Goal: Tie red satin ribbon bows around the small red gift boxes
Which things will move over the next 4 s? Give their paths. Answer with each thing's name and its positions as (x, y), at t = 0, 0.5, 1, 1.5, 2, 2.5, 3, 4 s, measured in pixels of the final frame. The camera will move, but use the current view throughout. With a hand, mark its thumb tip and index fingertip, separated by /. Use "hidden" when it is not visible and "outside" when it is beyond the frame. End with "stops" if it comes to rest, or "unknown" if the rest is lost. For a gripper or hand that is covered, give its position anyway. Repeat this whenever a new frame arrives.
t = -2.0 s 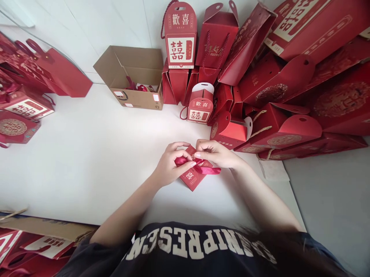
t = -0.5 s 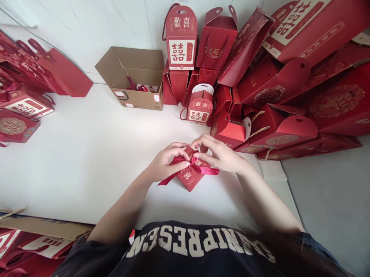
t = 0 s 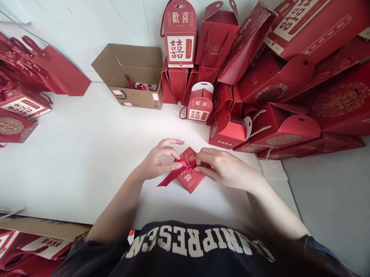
small red gift box with ribbon bow: (189, 169) (187, 166) (188, 163) (188, 162) (188, 163) (186, 161) (187, 161) (191, 168)
left hand: (181, 163)/(179, 166) (181, 157)/(167, 165) (178, 155)/(165, 165) (178, 154)/(165, 164) (179, 152)/(168, 164) (180, 155)/(167, 162) (177, 150)/(170, 161) (182, 163)/(174, 171)
right hand: (199, 169)/(202, 170) (196, 160)/(200, 164) (192, 159)/(196, 160) (193, 157)/(201, 162) (194, 158)/(202, 163) (201, 160)/(213, 169) (222, 159)/(217, 158) (199, 158)/(203, 166)

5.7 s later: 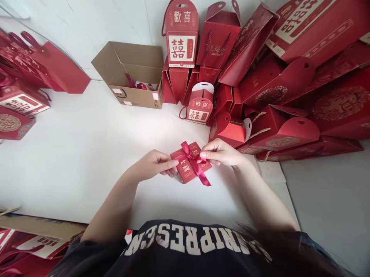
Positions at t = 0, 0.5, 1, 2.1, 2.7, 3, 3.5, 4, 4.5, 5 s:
left hand: (179, 163)/(177, 174) (177, 166)/(173, 173) (175, 171)/(169, 179) (181, 162)/(170, 175) (182, 165)/(174, 176) (183, 167)/(175, 178) (183, 161)/(173, 175) (181, 165)/(172, 178) (190, 154)/(192, 154) (189, 157)/(188, 157)
right hand: (200, 155)/(200, 164) (200, 154)/(208, 159) (197, 150)/(208, 157) (203, 158)/(195, 147) (200, 153)/(199, 157) (199, 150)/(201, 154) (200, 152)/(202, 154) (201, 148)/(203, 151) (201, 151)/(199, 154) (204, 148)/(197, 144)

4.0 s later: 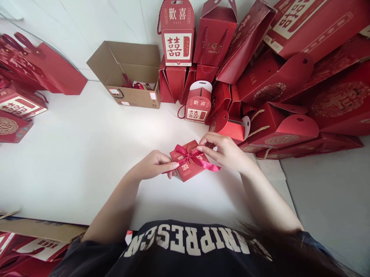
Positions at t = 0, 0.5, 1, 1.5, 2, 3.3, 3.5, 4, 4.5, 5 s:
small red gift box with ribbon bow: (189, 160) (191, 160) (190, 160) (185, 160) (185, 162) (176, 164) (177, 165) (179, 165) stops
left hand: (179, 165)/(171, 178) (188, 154)/(190, 154) (188, 156)/(187, 157) (184, 157)/(181, 155) (171, 155)/(172, 156) (176, 160)/(158, 161) (177, 161)/(159, 160) (177, 166)/(161, 165) (177, 169)/(158, 164) (177, 170)/(165, 167)
right hand: (199, 148)/(201, 150) (200, 151)/(198, 154) (202, 147)/(195, 144) (196, 149)/(191, 146) (200, 153)/(205, 156) (184, 182)/(183, 186) (188, 191)/(187, 194) (189, 151)/(190, 154) (195, 168)/(197, 164) (204, 172)/(212, 172)

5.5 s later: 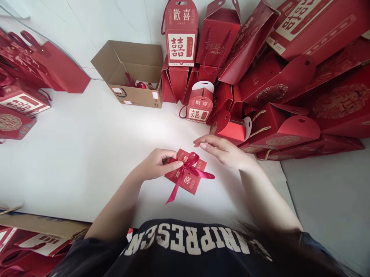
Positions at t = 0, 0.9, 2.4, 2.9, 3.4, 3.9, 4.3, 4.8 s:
small red gift box with ribbon bow: (186, 171) (184, 167) (191, 164) (191, 160) stops
left hand: (183, 164)/(174, 170) (175, 160)/(164, 166) (184, 195)/(184, 186) (179, 157)/(175, 166) (179, 162)/(177, 168) (181, 164)/(177, 170) (179, 168)/(167, 177) (167, 172)/(158, 173)
right hand: (202, 146)/(196, 148) (194, 163)/(200, 171) (200, 158)/(206, 167) (200, 155)/(208, 167) (200, 153)/(211, 160) (200, 151)/(207, 157) (201, 145)/(209, 152) (204, 144)/(209, 152)

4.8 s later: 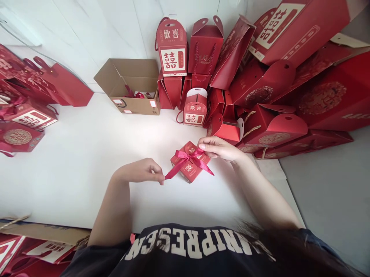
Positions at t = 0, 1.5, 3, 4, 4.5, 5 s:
small red gift box with ribbon bow: (190, 161) (186, 164) (182, 164) (181, 160) (179, 157) (177, 159)
left hand: (166, 175)/(158, 176) (178, 154)/(164, 161) (174, 153)/(164, 165) (171, 150)/(162, 163) (172, 148)/(161, 161) (175, 155)/(167, 158)
right hand: (199, 146)/(206, 153) (195, 156)/(202, 160) (195, 165)/(200, 160) (199, 156)/(206, 160) (183, 199)/(165, 176) (199, 191)/(182, 180)

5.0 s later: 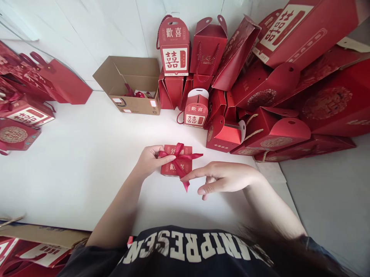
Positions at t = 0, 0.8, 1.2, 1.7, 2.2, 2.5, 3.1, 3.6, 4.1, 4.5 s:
small red gift box with ribbon bow: (177, 161) (179, 162) (180, 163) (181, 164) (181, 164) (181, 164) stops
left hand: (175, 157)/(166, 160) (177, 162)/(173, 160) (179, 163)/(174, 161) (181, 161)/(177, 160) (178, 158)/(170, 165) (178, 158)/(162, 163) (181, 161)/(166, 165) (182, 161)/(170, 166) stops
right hand: (200, 195)/(182, 183) (187, 160)/(181, 152) (186, 160)/(175, 148) (186, 155)/(175, 150) (186, 161)/(176, 155) (189, 160)/(184, 157) (189, 151)/(191, 152) (189, 160)/(186, 147) (190, 150)/(188, 152) (186, 152)/(182, 150)

